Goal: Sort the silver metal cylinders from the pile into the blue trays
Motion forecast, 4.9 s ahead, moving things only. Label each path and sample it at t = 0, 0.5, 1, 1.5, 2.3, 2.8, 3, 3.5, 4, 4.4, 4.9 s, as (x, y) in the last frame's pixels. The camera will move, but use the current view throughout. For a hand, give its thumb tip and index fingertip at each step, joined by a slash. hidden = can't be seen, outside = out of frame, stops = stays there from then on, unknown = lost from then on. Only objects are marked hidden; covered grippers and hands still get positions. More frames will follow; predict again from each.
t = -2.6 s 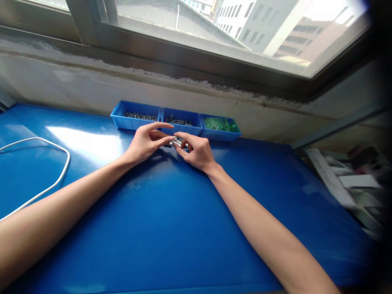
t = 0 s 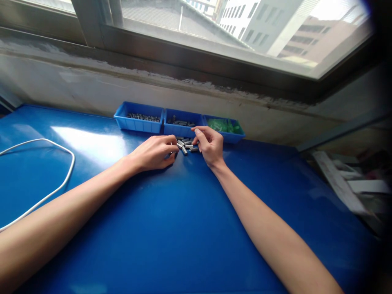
silver metal cylinder: hidden (174, 151) (174, 140) (181, 143) (198, 124) hidden hidden hidden hidden hidden hidden
left hand: (173, 153)/(179, 154) (176, 152)/(182, 150) (177, 135)/(177, 123) (177, 138)/(177, 113) (186, 167)/(195, 160) (185, 159)/(190, 159) (183, 157)/(190, 154) (179, 152)/(180, 149) (177, 151)/(184, 154) (183, 156)/(187, 154) (181, 139)/(179, 131)
right hand: (196, 129)/(191, 130) (196, 129)/(191, 131) (179, 146)/(177, 138) (176, 146)/(175, 140) (197, 126)/(194, 123) (193, 127)/(191, 127) (193, 128)/(190, 127) (192, 128)/(190, 128) (193, 128)/(189, 128) (192, 128)/(189, 128) (186, 135)/(184, 133)

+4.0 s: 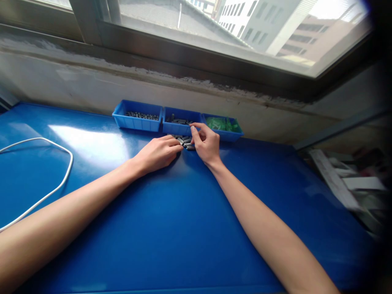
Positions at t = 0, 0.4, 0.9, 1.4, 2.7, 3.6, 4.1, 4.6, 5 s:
silver metal cylinder: hidden hidden hidden hidden (176, 135) (186, 128) hidden hidden hidden
left hand: (177, 150)/(183, 152) (182, 154)/(187, 152) (180, 138)/(178, 129) (180, 136)/(178, 128) (179, 139)/(176, 136) (177, 136)/(174, 137) (174, 144)/(173, 142) (178, 144)/(176, 140) (179, 137)/(176, 138)
right hand: (192, 127)/(188, 126) (191, 127)/(188, 127) (185, 134)/(183, 131) (179, 140)/(178, 135) (189, 130)/(186, 130) (186, 132)/(187, 129) (190, 128)/(187, 124) (189, 129)/(186, 127) (187, 132)/(184, 130)

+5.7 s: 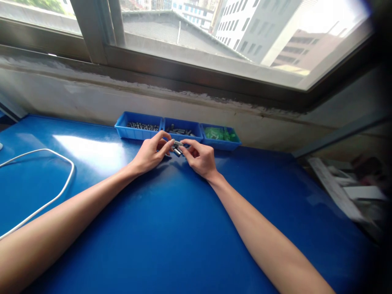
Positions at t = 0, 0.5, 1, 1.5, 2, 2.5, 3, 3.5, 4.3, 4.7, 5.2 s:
silver metal cylinder: (178, 143) (197, 134) hidden hidden hidden hidden hidden hidden hidden hidden hidden
silver metal cylinder: hidden (190, 158) (190, 158) (191, 159) (193, 146) (195, 130) hidden hidden hidden hidden hidden
silver metal cylinder: hidden hidden hidden hidden hidden hidden hidden hidden (179, 149) (195, 134) hidden
left hand: (175, 143)/(172, 143) (173, 152)/(176, 149) (176, 156)/(181, 151) (175, 156)/(180, 152) (176, 156)/(182, 152) (176, 157)/(181, 152) (177, 158)/(180, 156) (179, 158)/(178, 156) (179, 149)/(176, 147) (180, 161)/(186, 154) (182, 165)/(191, 158)
right hand: (180, 148)/(179, 144) (199, 132)/(199, 132) (197, 136)/(195, 135) (188, 157)/(190, 157) (196, 142)/(197, 141) (197, 131)/(198, 126) (194, 144)/(193, 141) (193, 145)/(191, 142) (180, 150)/(181, 147) (194, 135)/(195, 130) (192, 137)/(189, 135)

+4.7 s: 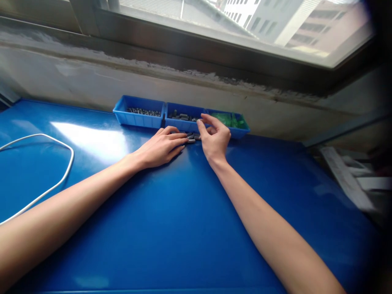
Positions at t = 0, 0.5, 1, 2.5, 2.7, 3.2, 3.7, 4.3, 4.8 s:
silver metal cylinder: hidden hidden (181, 146) (199, 120) hidden hidden hidden hidden hidden
left hand: (183, 149)/(190, 141) (186, 152)/(195, 146) (184, 151)/(181, 149) (183, 145)/(190, 140) (182, 145)/(188, 143) (183, 145)/(189, 141) (182, 136)/(182, 136) (182, 134)/(177, 131) (180, 129)/(177, 127)
right hand: (199, 120)/(200, 115) (197, 123)/(194, 121) (194, 125)/(191, 124) (199, 119)/(199, 118) (197, 120)/(195, 118) (196, 121)/(191, 122) (194, 122)/(190, 126) (187, 129)/(185, 129) (183, 131)/(183, 128)

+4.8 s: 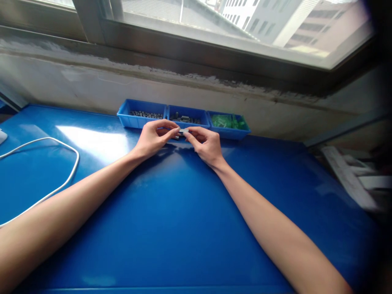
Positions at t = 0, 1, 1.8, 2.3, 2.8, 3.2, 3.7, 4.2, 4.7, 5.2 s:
silver metal cylinder: hidden hidden (196, 144) (196, 137) (194, 130) (199, 117) hidden hidden hidden hidden
silver metal cylinder: hidden hidden hidden hidden hidden hidden (185, 137) (184, 136) (201, 117) hidden
left hand: (182, 131)/(179, 129) (180, 146)/(188, 139) (183, 149)/(189, 140) (184, 148)/(188, 142) (186, 149)/(186, 145) (186, 150)/(184, 149) (185, 139)/(182, 137) (183, 133)/(181, 138) (182, 142)/(175, 144) (183, 147)/(179, 148)
right hand: (184, 132)/(184, 130) (195, 143)/(190, 135) (198, 148)/(192, 143) (194, 141)/(194, 133) (193, 130)/(197, 126) (198, 119)/(201, 112) (193, 138)/(190, 131) (184, 141)/(183, 134) (201, 120)/(202, 120) (199, 125)/(196, 124)

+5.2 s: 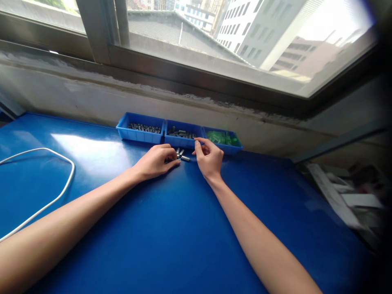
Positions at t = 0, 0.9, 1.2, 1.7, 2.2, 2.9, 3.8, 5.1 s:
silver metal cylinder: hidden (177, 152) (183, 144) hidden hidden hidden hidden hidden
silver metal cylinder: hidden hidden hidden (177, 155) (176, 155) (178, 149) (198, 135) hidden
left hand: (180, 162)/(176, 162) (180, 151)/(176, 148) (179, 147)/(176, 147) (175, 158)/(176, 155) (177, 157)/(177, 155) (180, 148)/(172, 143) (183, 166)/(190, 161) (179, 148)/(173, 143)
right hand: (195, 140)/(193, 139) (178, 157)/(177, 150) (184, 148)/(183, 144) (196, 138)/(194, 134) (196, 140)/(192, 138) (179, 154)/(178, 144) (196, 137)/(196, 135) (182, 152)/(180, 144)

